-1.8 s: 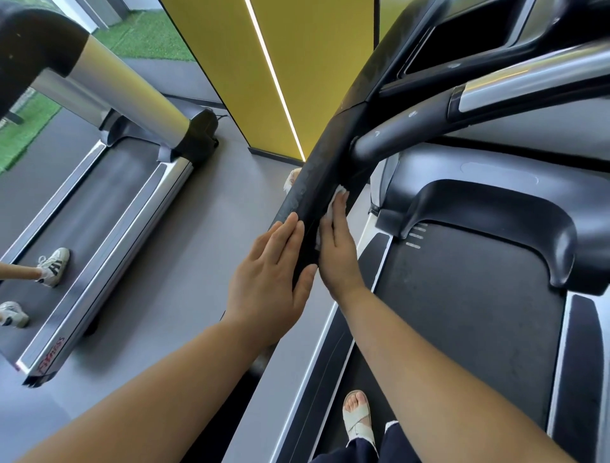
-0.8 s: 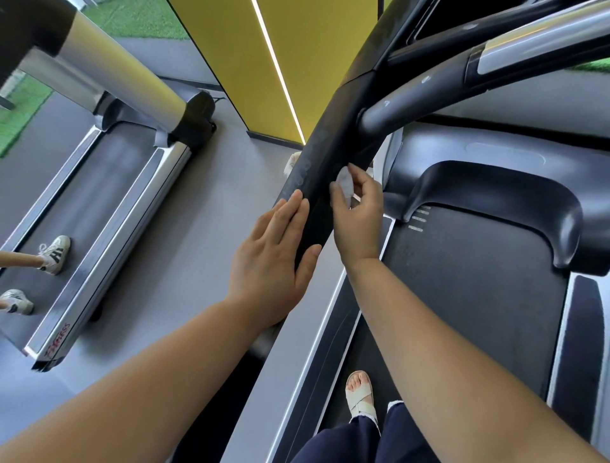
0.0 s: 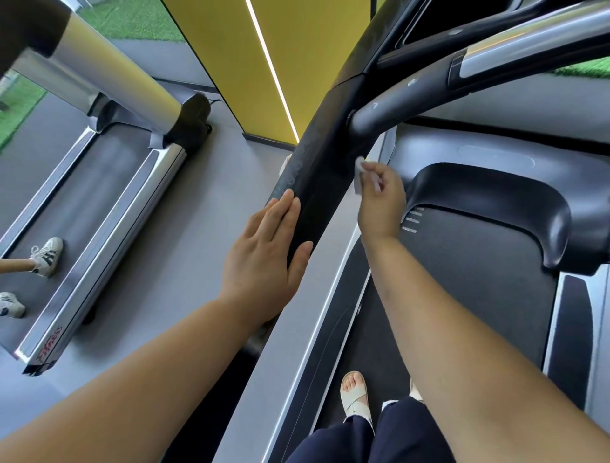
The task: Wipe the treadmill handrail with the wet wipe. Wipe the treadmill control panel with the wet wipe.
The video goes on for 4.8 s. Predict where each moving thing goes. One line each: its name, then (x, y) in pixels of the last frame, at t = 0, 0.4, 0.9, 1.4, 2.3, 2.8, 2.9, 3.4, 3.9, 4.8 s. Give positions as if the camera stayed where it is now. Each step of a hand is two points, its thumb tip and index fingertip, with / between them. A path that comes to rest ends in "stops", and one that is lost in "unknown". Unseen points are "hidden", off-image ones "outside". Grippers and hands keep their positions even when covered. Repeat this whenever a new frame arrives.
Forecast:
white wet wipe: (361, 176) (318, 248) (323, 259) (377, 151) (376, 96) (397, 87) (386, 92) (393, 85) (409, 82) hidden
left hand: (307, 236)/(289, 202) (309, 237)/(290, 204) (312, 230)/(293, 196) (373, 128)/(366, 122) (385, 128)/(394, 95) (391, 130)/(400, 94) (388, 121)/(390, 96) (412, 96)/(406, 87) (403, 85)/(400, 90) (469, 56)/(466, 60)
right hand: (364, 172)/(359, 167) (313, 248)/(309, 252) (309, 259)/(302, 264) (385, 124)/(389, 111) (451, 92)/(440, 62) (452, 91)/(439, 62) (451, 92)/(440, 61) (453, 90)/(440, 59) (475, 77)/(480, 41) (547, 71)/(559, 1)

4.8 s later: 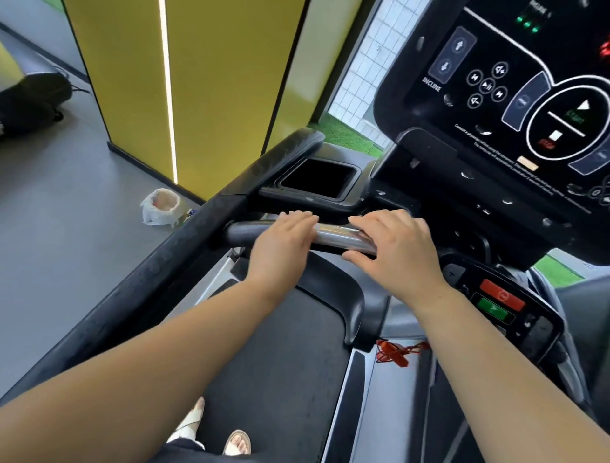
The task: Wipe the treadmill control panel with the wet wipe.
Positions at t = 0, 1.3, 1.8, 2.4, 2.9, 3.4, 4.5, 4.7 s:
white wet wipe: hidden (415, 250) (417, 251) (391, 247) (385, 241) (373, 240) (301, 228) (275, 221)
left hand: (310, 229)/(310, 225) (415, 250)/(409, 248) (417, 249)/(413, 246) (376, 288)/(403, 259) (362, 262)/(401, 246) (368, 255)/(362, 232) (305, 242)/(295, 225) (265, 224)/(272, 206)
right hand: (344, 255)/(354, 222) (398, 275)/(432, 239) (405, 275)/(431, 242) (406, 275)/(432, 240) (409, 272)/(434, 237) (398, 270)/(410, 244) (324, 266)/(328, 228) (318, 263)/(319, 227)

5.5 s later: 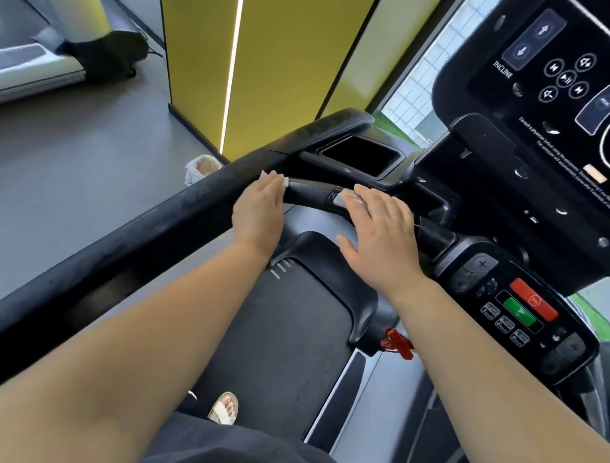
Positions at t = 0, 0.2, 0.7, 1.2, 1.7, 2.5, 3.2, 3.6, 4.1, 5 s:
white wet wipe: (275, 179) (309, 189) (298, 206) (297, 183) (272, 186) (292, 196) (310, 205) (332, 186) (321, 144) (320, 154)
left hand: (278, 183)/(281, 175) (315, 204)/(326, 192) (295, 184)/(304, 176) (262, 174)/(287, 155) (236, 205)/(243, 168) (243, 202)/(242, 167) (259, 191)/(262, 157) (276, 173)/(283, 145) (293, 153)/(299, 136) (300, 156)/(314, 141)
right hand: (342, 237)/(347, 200) (343, 233)/(346, 199) (306, 187)/(311, 169) (298, 170)/(299, 153) (272, 188)/(274, 191) (275, 188)/(268, 194) (316, 197)/(316, 204) (328, 186)/(332, 189) (316, 139)/(316, 143) (324, 144)/(319, 146)

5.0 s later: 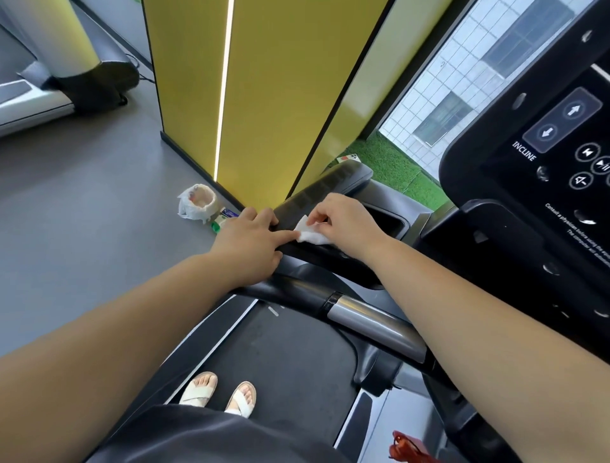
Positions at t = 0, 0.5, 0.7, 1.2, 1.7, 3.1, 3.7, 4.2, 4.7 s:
white wet wipe: (312, 231) (309, 242) (296, 237) (298, 236) (321, 243) (362, 260) (394, 258) (400, 256) (414, 237)
left hand: (288, 241)/(304, 219) (280, 238)/(289, 213) (282, 238)/(289, 214) (288, 238)/(294, 213) (296, 245)/(308, 224) (328, 260)/(334, 238) (359, 268)/(359, 249) (381, 274)/(382, 259) (405, 274)/(394, 261)
right hand: (316, 221)/(311, 222) (309, 247)/(310, 246) (301, 240)/(306, 249) (302, 235)/(305, 241) (325, 242)/(332, 252) (358, 259)/(366, 263) (427, 286)/(383, 268) (433, 296)/(387, 256) (431, 269)/(401, 231)

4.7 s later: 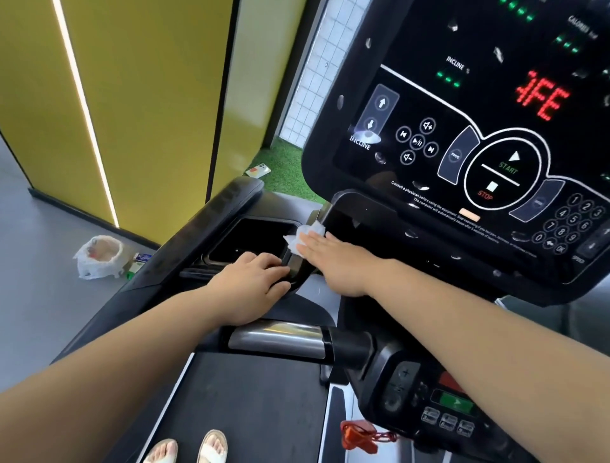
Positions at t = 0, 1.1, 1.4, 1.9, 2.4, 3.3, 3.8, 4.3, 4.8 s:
white wet wipe: (305, 238) (342, 249) (338, 247) (352, 251) (355, 248) (392, 265) (392, 268) (422, 284) (421, 286)
left hand: (298, 277)/(293, 265) (314, 293)/(306, 262) (317, 293)/(306, 261) (326, 287)/(316, 268) (328, 287)/(320, 259) (369, 285)/(356, 257) (381, 289)/(366, 263) (381, 291)/(365, 263) (377, 288)/(366, 260)
right hand: (327, 262)/(293, 235) (337, 280)/(330, 246) (334, 279)/(324, 245) (349, 281)/(338, 248) (346, 278)/(339, 245) (390, 294)/(381, 258) (395, 291)/(379, 264) (424, 305)/(409, 276) (426, 306)/(408, 281)

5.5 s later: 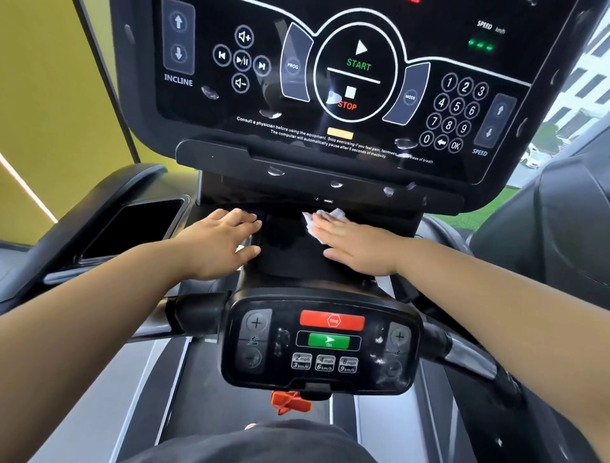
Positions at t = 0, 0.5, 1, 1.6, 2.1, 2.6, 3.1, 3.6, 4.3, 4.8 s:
white wet wipe: (323, 223) (290, 238) (288, 216) (285, 219) (295, 239) (301, 235) (297, 227) (289, 242) (338, 263) (338, 234)
left hand: (261, 242)/(263, 214) (257, 242)/(261, 214) (260, 245)/(261, 215) (263, 253)/(261, 217) (328, 254)/(312, 242) (334, 293)/(312, 274) (332, 305)/(317, 274) (331, 297)/(324, 274) (331, 298)/(323, 275) (333, 298)/(319, 276)
right hand: (325, 249)/(310, 221) (299, 264)/(277, 241) (284, 244)/(270, 215) (287, 241)/(267, 218) (304, 261)/(276, 245) (306, 261)/(278, 243) (302, 250)/(275, 234) (297, 260)/(266, 247) (350, 269)/(320, 260) (347, 243)/(333, 240)

